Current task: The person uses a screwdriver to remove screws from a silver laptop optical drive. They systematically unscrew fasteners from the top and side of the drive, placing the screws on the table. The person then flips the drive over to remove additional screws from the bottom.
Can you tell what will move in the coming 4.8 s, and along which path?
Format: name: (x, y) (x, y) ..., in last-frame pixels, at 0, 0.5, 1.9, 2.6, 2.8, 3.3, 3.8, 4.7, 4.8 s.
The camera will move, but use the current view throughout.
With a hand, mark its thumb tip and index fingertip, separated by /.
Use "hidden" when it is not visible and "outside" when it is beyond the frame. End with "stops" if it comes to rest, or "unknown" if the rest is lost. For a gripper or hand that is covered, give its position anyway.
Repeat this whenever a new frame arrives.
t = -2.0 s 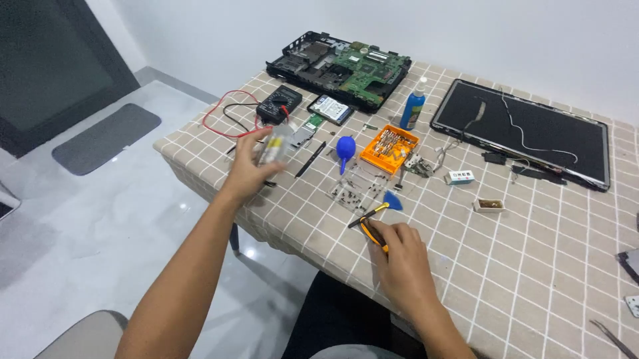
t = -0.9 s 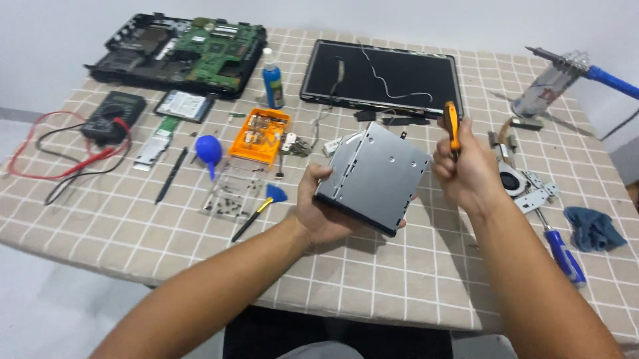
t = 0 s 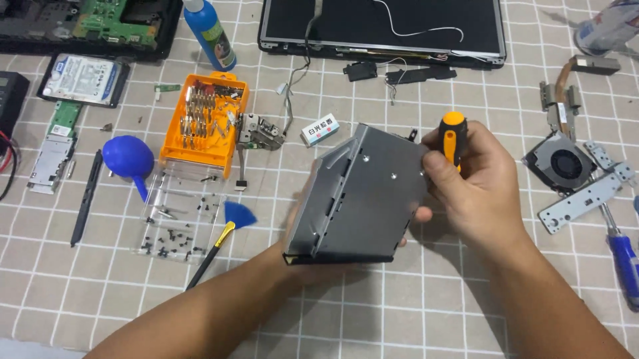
silver laptop optical drive: (357, 197) (437, 234) (417, 273) (418, 282) (421, 280) (418, 286) (413, 277) (403, 283) (405, 280)
orange and black screwdriver: (452, 143) (489, 125) (456, 138) (449, 152) stops
blue and grey screwdriver: (623, 257) (623, 257) (623, 257) (623, 257) (623, 257) outside outside (610, 185) (607, 166)
left hand: (332, 161)/(410, 165) (391, 217)/(401, 177) (394, 233)/(395, 207) (407, 294)/(424, 230) (411, 282)/(431, 233) (411, 271)/(427, 220) (406, 261)/(424, 202) (412, 257)/(415, 218) (418, 259)/(419, 217)
right hand: (427, 153)/(430, 141) (502, 114)/(458, 134) (441, 146)/(465, 113) outside outside outside outside (570, 190)/outside (550, 161)/(635, 107)

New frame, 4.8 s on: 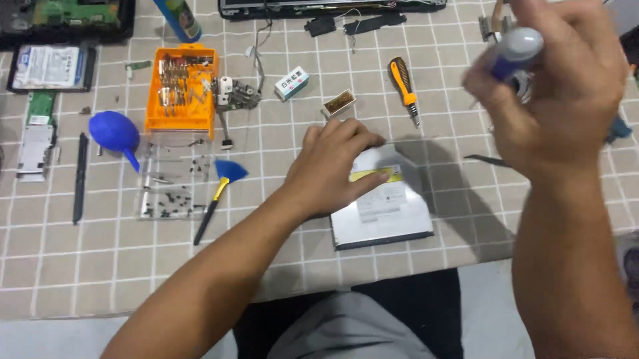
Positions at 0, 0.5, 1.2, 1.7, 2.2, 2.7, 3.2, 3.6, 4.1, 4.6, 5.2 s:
blue and grey screwdriver: (512, 56) (475, 76) (448, 68) (447, 67) (442, 69) (442, 77) (441, 69) (439, 69) (435, 77) (437, 79) (442, 73)
left hand: (388, 176)/(385, 144) (390, 181)/(385, 147) (393, 172)/(387, 150) (395, 171)/(384, 146) (393, 173)/(382, 150) (395, 173)/(387, 147) (395, 174)/(386, 149) (394, 173)/(385, 150) (394, 172)/(386, 149) (395, 170)/(388, 148) (389, 158)/(380, 149)
right hand: (470, 57)/outside (457, 94)/(506, 34) (458, 96)/(496, 45) (450, 94)/(488, 32) (444, 76)/(469, 31) (440, 97)/(473, 47) (458, 77)/(485, 26) (452, 80)/(487, 25) (455, 91)/(469, 46) (443, 111)/(473, 53) (456, 86)/(491, 32)

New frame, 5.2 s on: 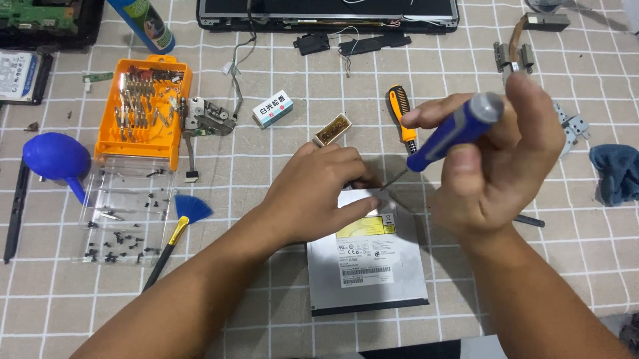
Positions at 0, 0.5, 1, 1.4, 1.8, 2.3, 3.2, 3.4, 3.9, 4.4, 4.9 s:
blue and grey screwdriver: (445, 137) (439, 145) (441, 149) (441, 143) (443, 144) (438, 152) (447, 147) (452, 144) (447, 145) (456, 143) (449, 143)
left hand: (380, 205)/(370, 191) (378, 205)/(374, 189) (382, 204)/(375, 192) (381, 200)/(375, 193) (369, 189)/(373, 193) (373, 192)/(369, 196) (370, 189)/(369, 195) stops
right hand: (463, 143)/(516, 85) (440, 151)/(484, 101) (453, 152)/(496, 108) (460, 147)/(506, 98) (471, 150)/(496, 97) (434, 166)/(488, 113) (471, 173)/(498, 107) (483, 147)/(509, 93) (465, 150)/(505, 103) (482, 147)/(520, 105) (471, 148)/(509, 104)

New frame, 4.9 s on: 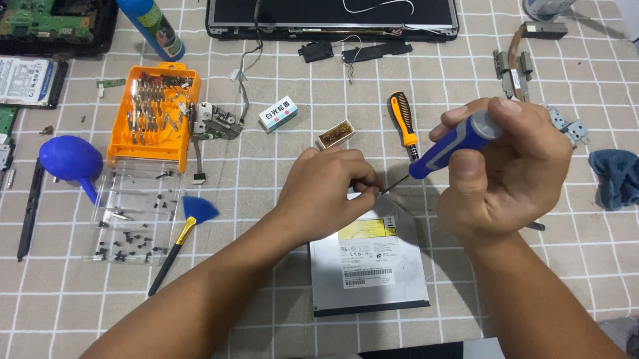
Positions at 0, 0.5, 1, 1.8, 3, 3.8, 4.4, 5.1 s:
right hand: (468, 151)/(503, 110) (477, 146)/(495, 105) (479, 145)/(501, 110) (476, 142)/(498, 113) (460, 178)/(498, 121) (473, 140)/(512, 104) (461, 144)/(510, 105) (473, 146)/(495, 100)

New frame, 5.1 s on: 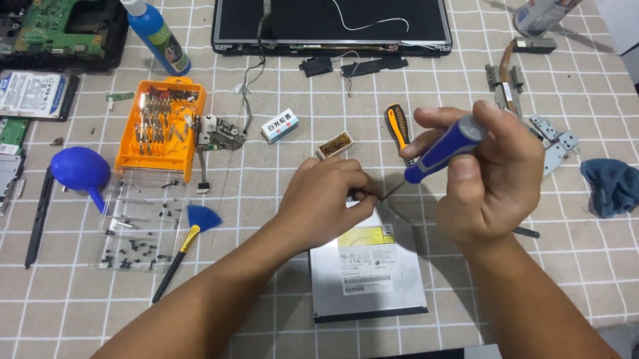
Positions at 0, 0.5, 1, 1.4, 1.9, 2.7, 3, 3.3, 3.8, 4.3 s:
silver laptop optical drive: (366, 259) (367, 260) (367, 259) (368, 259) (367, 266) (332, 280) (324, 297) (314, 273) (327, 295) (331, 208)
blue and grey screwdriver: (439, 152) (438, 153) (441, 155) (455, 150) (507, 93) (513, 111) (569, 114) (576, 267) (557, 347) (605, 242)
left hand: (372, 197)/(376, 202) (373, 197)/(376, 202) (374, 197)/(378, 200) (374, 197)/(376, 202) (394, 251)/(386, 203) (283, 292)/(273, 235) outside/(264, 268) (328, 356)/(246, 283) outside/(363, 278) (362, 274)/(369, 164)
right hand: (464, 157)/(482, 114) (453, 157)/(481, 113) (458, 160)/(485, 116) (474, 155)/(508, 111) (557, 84)/(607, 80) (569, 94)/(604, 98) outside/(623, 97) outside outside (626, 239)/outside

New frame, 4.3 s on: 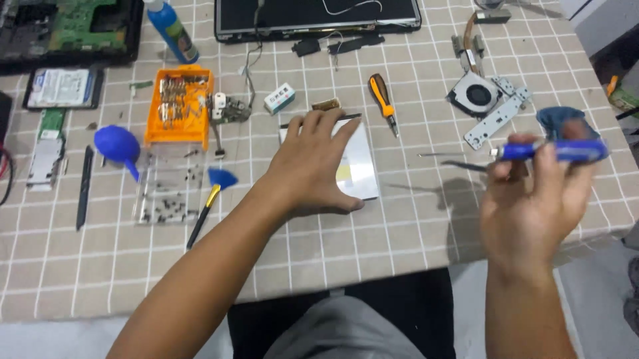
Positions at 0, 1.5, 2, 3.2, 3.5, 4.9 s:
blue and grey screwdriver: (534, 152) (402, 62) (393, 69) (387, 72) (380, 67) (389, 58)
small open box of amber rosin: (326, 105) (316, 77) stops
left hand: (359, 210)/(357, 121) (359, 187)/(349, 130) (359, 187)/(352, 127) (362, 185)/(353, 129) (362, 185)/(351, 135) (358, 174)/(348, 125)
right hand: (544, 144)/(568, 123) (388, 74)/(433, 29) (374, 82)/(413, 47) (372, 90)/(414, 44) (380, 82)/(398, 35) (403, 69)/(425, 17)

